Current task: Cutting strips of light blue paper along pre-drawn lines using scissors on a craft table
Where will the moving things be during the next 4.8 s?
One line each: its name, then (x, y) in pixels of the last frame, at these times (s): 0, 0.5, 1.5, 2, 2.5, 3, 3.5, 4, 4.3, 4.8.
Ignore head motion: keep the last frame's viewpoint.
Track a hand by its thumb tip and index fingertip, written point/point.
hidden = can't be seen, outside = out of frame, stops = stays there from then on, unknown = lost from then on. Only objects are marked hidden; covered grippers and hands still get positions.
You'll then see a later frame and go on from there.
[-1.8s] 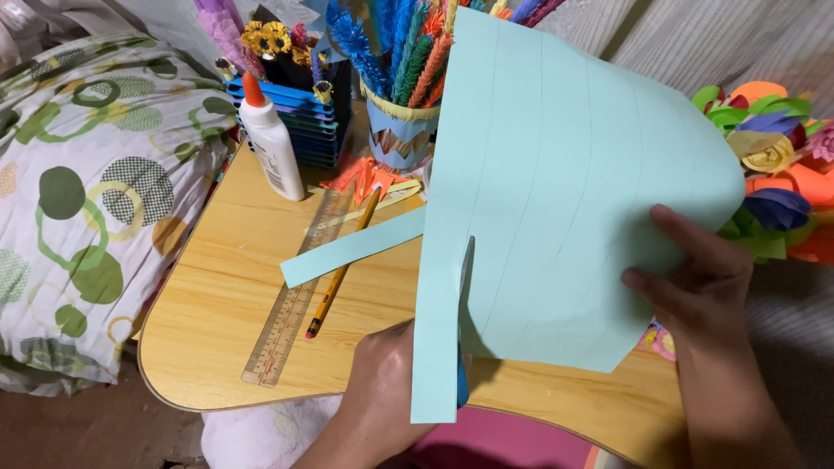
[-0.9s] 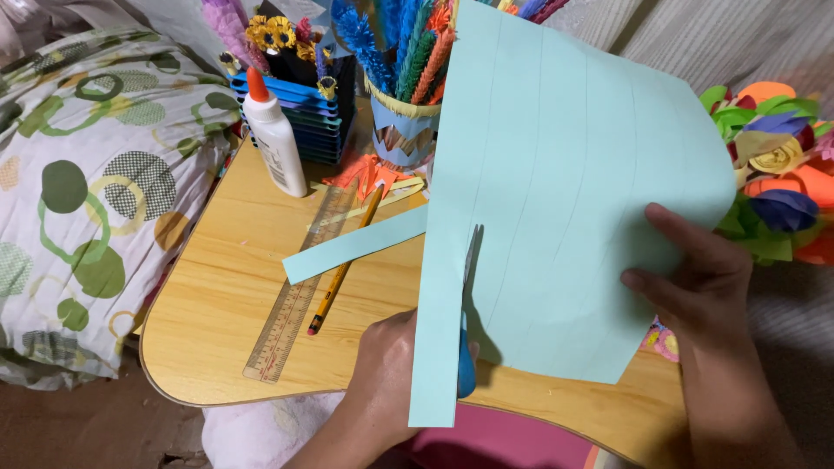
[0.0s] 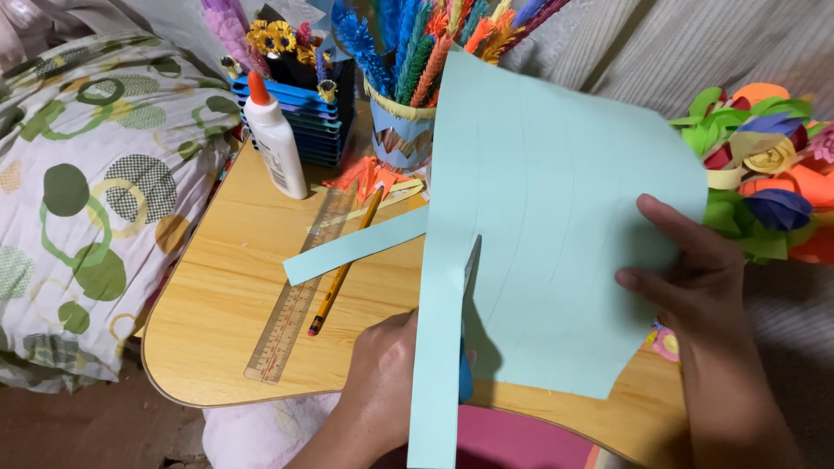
light blue lined paper sheet: (560, 228) (567, 225) (554, 252) (555, 255) (569, 238) (570, 241) stops
left hand: (467, 358)/(439, 347) (455, 364)/(450, 351) (463, 353)/(434, 351) (451, 361)/(434, 361) (471, 359)/(440, 355) (458, 362)/(459, 345) (467, 354)/(439, 346) (463, 354)/(438, 353) (465, 348)/(444, 338) (458, 362)/(448, 359)
right hand: (623, 279)/(653, 206) (622, 280)/(656, 205) (615, 286)/(643, 211) (614, 285)/(642, 211) (624, 286)/(658, 209) (625, 288)/(660, 210) (626, 294)/(658, 215) stops

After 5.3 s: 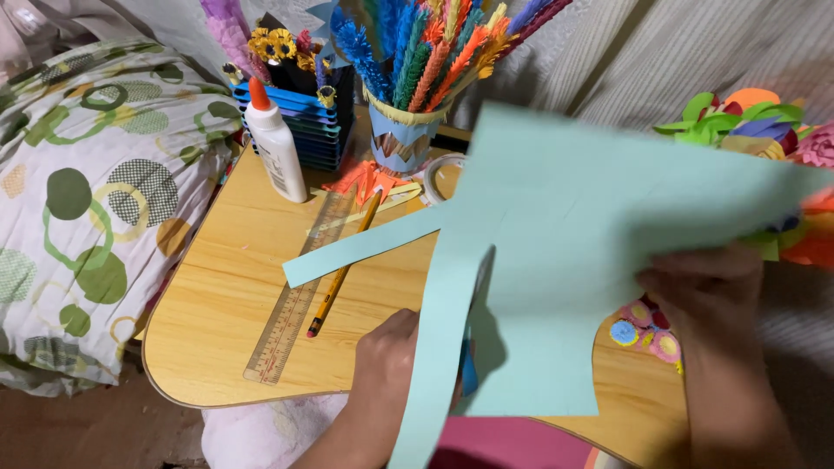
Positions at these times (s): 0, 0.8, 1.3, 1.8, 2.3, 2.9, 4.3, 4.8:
blue-handled scissors: (469, 332) (457, 300) (457, 301) (458, 304) (457, 307) (457, 304) (456, 310) (457, 313)
light blue lined paper sheet: (567, 248) (560, 255) (557, 256) (558, 262) (558, 261) (554, 261) (548, 270) (541, 277)
left hand: (437, 360)/(444, 349) (452, 350)/(439, 302) (458, 333)/(422, 299) (460, 343)/(432, 293) (456, 348)/(433, 295) (455, 350)/(436, 293) (456, 328)/(428, 271) (462, 322)/(424, 273)
right hand: (641, 281)/(662, 267) (619, 264)/(638, 234) (618, 265)/(638, 236) (621, 269)/(644, 241) (617, 268)/(640, 237) (612, 268)/(631, 234) (610, 271)/(625, 235) (603, 274)/(614, 240)

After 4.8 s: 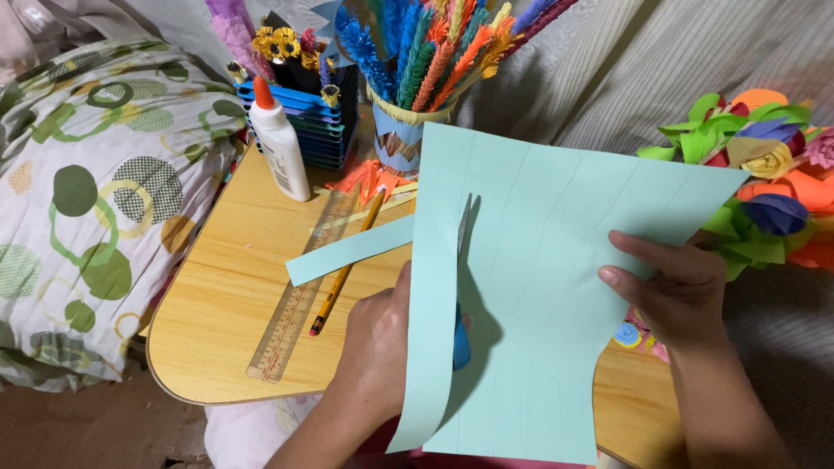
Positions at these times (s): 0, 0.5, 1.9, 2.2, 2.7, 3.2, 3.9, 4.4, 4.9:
blue-handled scissors: (460, 313) (460, 310) (475, 199) (488, 185) (469, 246) (472, 263) (457, 275) (458, 278) (453, 280)
light blue lined paper sheet: (545, 278) (550, 278) (525, 256) (491, 273) (478, 334) (486, 350) (489, 347) (492, 353) (494, 354)
left hand: (464, 322)/(427, 273) (460, 322)/(431, 273) (414, 300)/(402, 226) (391, 211)/(425, 188) (441, 255)/(483, 244) (456, 284)/(456, 244) (426, 298)/(452, 270) (437, 303)/(452, 275) (429, 298)/(454, 276)
right hand: (607, 275)/(619, 242) (609, 277)/(624, 239) (636, 283)/(663, 228) (685, 261)/(668, 216) (587, 265)/(591, 240) (572, 273)/(582, 237) (556, 272)/(567, 242) stops

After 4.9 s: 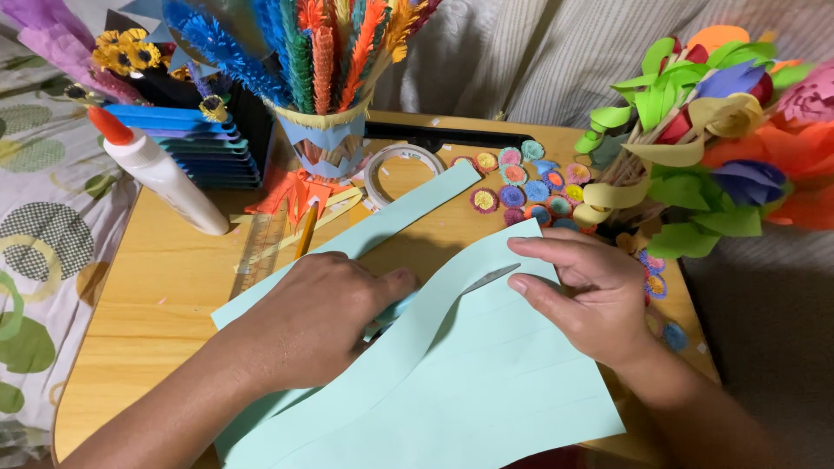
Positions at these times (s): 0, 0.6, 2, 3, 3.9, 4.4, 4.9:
blue-handled scissors: (399, 306) (405, 302) (396, 316) (380, 221) (346, 160) (288, 139) (354, 207)
light blue lined paper sheet: (456, 384) (455, 389) (449, 393) (427, 369) (453, 239) (427, 200) (591, 130)
left hand: (374, 333)/(401, 300) (374, 321)/(408, 293) (383, 326)/(415, 300) (389, 265)/(359, 223) (375, 201)/(344, 161) (330, 178)/(292, 147) (381, 246)/(371, 193)
right hand: (513, 280)/(521, 246) (509, 286)/(514, 246) (501, 290)/(504, 252) (519, 254)/(546, 175) (526, 294)/(650, 184) (456, 311)/(456, 252) (581, 238)/(640, 173)

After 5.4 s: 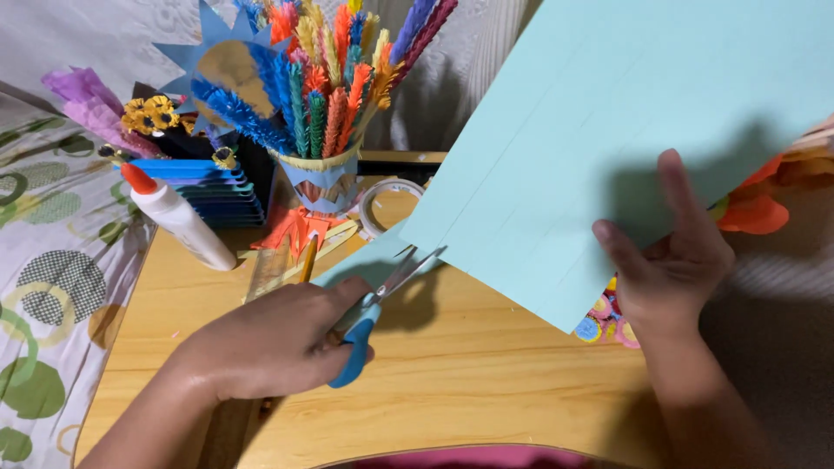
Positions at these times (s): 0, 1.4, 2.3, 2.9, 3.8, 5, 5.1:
blue-handled scissors: (374, 302) (414, 295) (415, 294) (418, 298) (419, 294) (424, 302) (424, 302)
light blue lined paper sheet: (612, 137) (589, 147) (596, 150) (588, 148) (587, 145) (577, 147) (576, 147)
left hand: (358, 353)/(366, 318) (396, 351)/(399, 304) (401, 337)/(405, 312) (396, 350)/(405, 306) (403, 338)/(413, 304) (402, 340)/(403, 319) (402, 338)/(402, 317)
right hand: (607, 221)/(675, 166) (608, 232)/(682, 165) (611, 235)/(691, 166) (600, 243)/(669, 172) (602, 239)/(675, 170) (587, 244)/(645, 177) (589, 245)/(646, 177)

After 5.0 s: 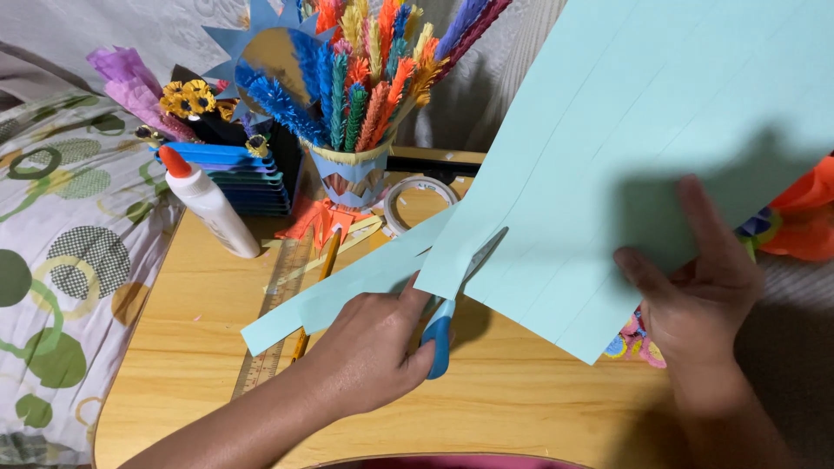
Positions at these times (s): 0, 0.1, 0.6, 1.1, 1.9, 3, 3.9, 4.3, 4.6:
blue-handled scissors: (450, 302) (449, 302) (449, 299) (452, 302) (455, 299) (450, 303) (413, 258) stops
light blue lined paper sheet: (619, 154) (618, 154) (619, 157) (607, 161) (607, 160) (596, 153) (550, 84) stops
left hand: (426, 339)/(427, 317) (426, 337)/(426, 316) (426, 333)/(425, 315) (423, 341)/(444, 267) (422, 339)/(419, 319) (419, 332)/(417, 320) (410, 290)/(396, 299) (405, 299)/(387, 301) (401, 295)/(380, 304)
right hand: (622, 255)/(690, 190) (623, 256)/(692, 189) (625, 256)/(698, 189) (607, 263)/(668, 200) (608, 264)/(673, 203) (587, 273)/(634, 213) (541, 188)/(577, 130) (540, 190)/(569, 140) (535, 193)/(565, 144)

